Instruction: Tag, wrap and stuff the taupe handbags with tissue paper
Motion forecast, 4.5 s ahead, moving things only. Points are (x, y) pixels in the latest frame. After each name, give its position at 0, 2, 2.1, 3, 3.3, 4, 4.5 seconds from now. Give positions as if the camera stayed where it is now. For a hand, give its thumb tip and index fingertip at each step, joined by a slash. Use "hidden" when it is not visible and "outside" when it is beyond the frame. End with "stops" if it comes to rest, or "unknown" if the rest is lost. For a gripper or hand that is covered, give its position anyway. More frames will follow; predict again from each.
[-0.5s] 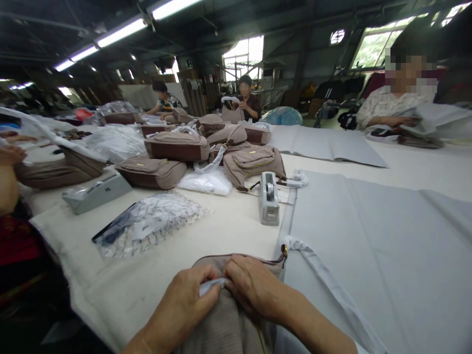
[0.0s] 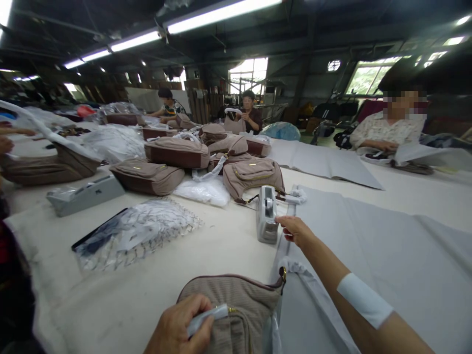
taupe handbag with wrapped strap: (232, 317) outside outside outside outside outside outside
small white zipper-pull sleeve: (209, 318) (220, 319) (222, 320) (203, 325) (204, 323) (179, 338) hidden
left hand: (210, 314)/(210, 326) (212, 332)/(217, 340) (211, 332)/(217, 339) (205, 327)/(204, 336) (206, 327)/(197, 337) (200, 313)/(189, 334) (200, 310)/(193, 330)
right hand: (276, 217)/(277, 221) (232, 331)/(226, 322) (232, 332)/(229, 312) (211, 339)/(220, 322) (205, 332)/(212, 321) (200, 321)/(198, 327) (203, 313)/(200, 317)

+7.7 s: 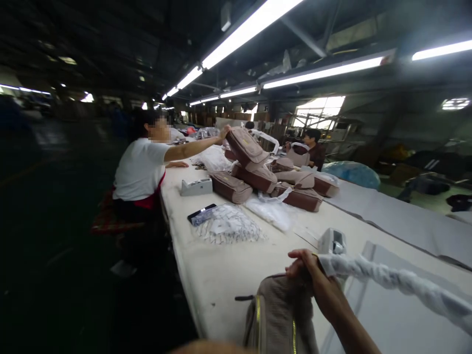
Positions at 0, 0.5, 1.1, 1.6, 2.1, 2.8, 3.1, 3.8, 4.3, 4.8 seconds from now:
taupe handbag with wrapped strap: (282, 317) (290, 321) (299, 326) (304, 347) (308, 340) (314, 341) (317, 340) (317, 336) (315, 330) (313, 330)
small white zipper-pull sleeve: hidden hidden (266, 282) (283, 303) (289, 303) (307, 295) (313, 293) (302, 290) (298, 288) (294, 287)
left hand: (273, 323)/(274, 329) (228, 227)/(225, 224) (263, 275)/(260, 279) (278, 302)/(285, 302) (282, 304)/(291, 301) (310, 291)/(308, 297) (317, 291)/(313, 300) (309, 289)/(309, 294) (306, 289)/(307, 295) (300, 290)/(301, 289)

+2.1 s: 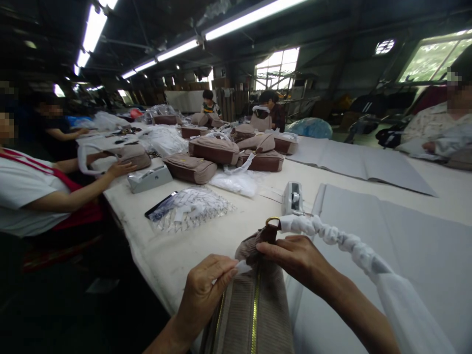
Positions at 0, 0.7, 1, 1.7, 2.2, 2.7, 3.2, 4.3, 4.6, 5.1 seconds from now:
taupe handbag with wrapped strap: (251, 300) (260, 295) (261, 294) (262, 290) (260, 286) (259, 285) (263, 292) (253, 315) (244, 318) (246, 301)
small white zipper-pull sleeve: (240, 267) (255, 254) (260, 251) (250, 252) (246, 252) (242, 252) (243, 262) (252, 262) (254, 256) (255, 255)
left hand: (235, 271)/(242, 265) (256, 250)/(257, 256) (262, 249)/(261, 257) (256, 249)/(257, 253) (253, 250)/(256, 254) (249, 252)/(251, 251) (249, 259)/(251, 260) (256, 260)/(254, 269) (259, 258)/(257, 263) (258, 257)/(257, 263)
right hand: (271, 252)/(258, 249) (265, 259)/(267, 270) (268, 256)/(266, 254) (266, 250)/(259, 246) (261, 250)/(256, 252) (259, 249)/(255, 254) unknown

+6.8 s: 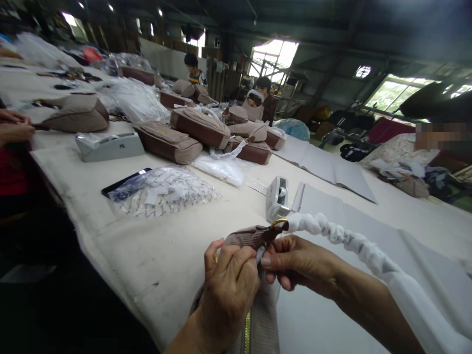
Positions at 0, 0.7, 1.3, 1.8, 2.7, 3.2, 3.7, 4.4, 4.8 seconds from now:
taupe handbag with wrapped strap: (249, 305) (256, 309) (241, 316) (230, 311) (215, 284) (228, 269) (228, 269) (243, 314) (247, 316)
small white zipper-pull sleeve: (260, 255) (254, 269) (243, 269) (233, 298) hidden hidden hidden hidden hidden
small white zipper-pull sleeve: hidden hidden hidden hidden hidden hidden (152, 200) (207, 273) (225, 268)
left hand: (252, 263)/(259, 266) (253, 270)/(258, 274) (243, 273)/(245, 274) (246, 277)/(245, 284) (240, 316)/(218, 263) (154, 191)/(150, 189) (165, 203)/(163, 205) (209, 273)/(214, 271) (216, 271)/(228, 263)
right hand: (260, 261)/(268, 269) (255, 271)/(265, 263) (246, 274)/(248, 271) (244, 277)/(239, 264) unknown

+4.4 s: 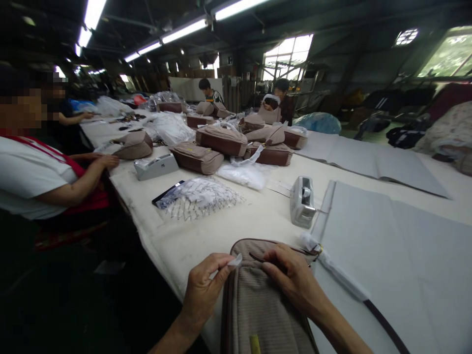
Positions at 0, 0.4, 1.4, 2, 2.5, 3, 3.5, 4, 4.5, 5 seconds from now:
taupe handbag with wrapped strap: (265, 303) (269, 305) (267, 306) (262, 302) (259, 298) (261, 297) (259, 297) (258, 301) (264, 274) (267, 262)
small white zipper-pull sleeve: (232, 264) (246, 260) (249, 246) (246, 245) (243, 247) (252, 251) (250, 253) (239, 252) (245, 256) (247, 254)
left hand: (233, 264)/(237, 263) (238, 262)/(249, 256) (257, 251)/(254, 246) (253, 250)/(253, 253) (249, 249)/(253, 250) (247, 253)/(255, 252) (246, 255)/(255, 254) (254, 253)/(256, 258) (249, 255)/(248, 262) (250, 254)/(250, 258)
right hand: (265, 261)/(265, 266) (264, 263)/(260, 265) (262, 254)/(260, 258) (255, 250)/(257, 257) (254, 248)/(254, 257) (260, 244)/(251, 244) (255, 253)/(253, 257) (254, 255)/(253, 256) (310, 211)/(307, 214) (313, 200)/(312, 204)

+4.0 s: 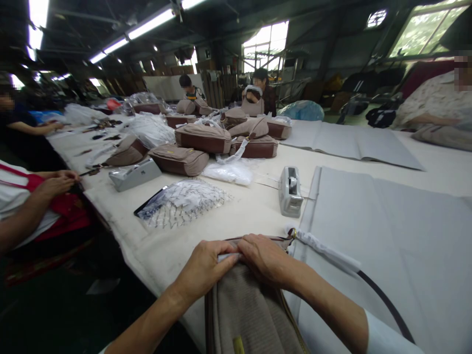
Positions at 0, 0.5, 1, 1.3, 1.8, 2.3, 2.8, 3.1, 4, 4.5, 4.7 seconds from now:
taupe handbag with wrapped strap: (247, 305) (253, 274) (255, 261) (256, 263) (247, 284) (244, 296) (242, 296) (240, 299) stops
small white zipper-pull sleeve: (226, 256) (231, 259) (234, 257) (236, 255) (241, 256) (240, 254) (242, 255) (235, 250) (239, 254) stops
piece of clear tape: hidden hidden (296, 190) (296, 203) (261, 231) (244, 252) (241, 240) (238, 246) (242, 251) hidden hidden
right hand: (242, 256)/(242, 256) (295, 202)/(294, 204) (299, 189)/(299, 193) (299, 202)/(299, 207) (266, 227)/(274, 233) (245, 255)/(250, 258) (237, 241)/(247, 243) (237, 252)/(245, 253) (236, 249)/(239, 233) (237, 254)/(240, 239) (240, 257)/(242, 242)

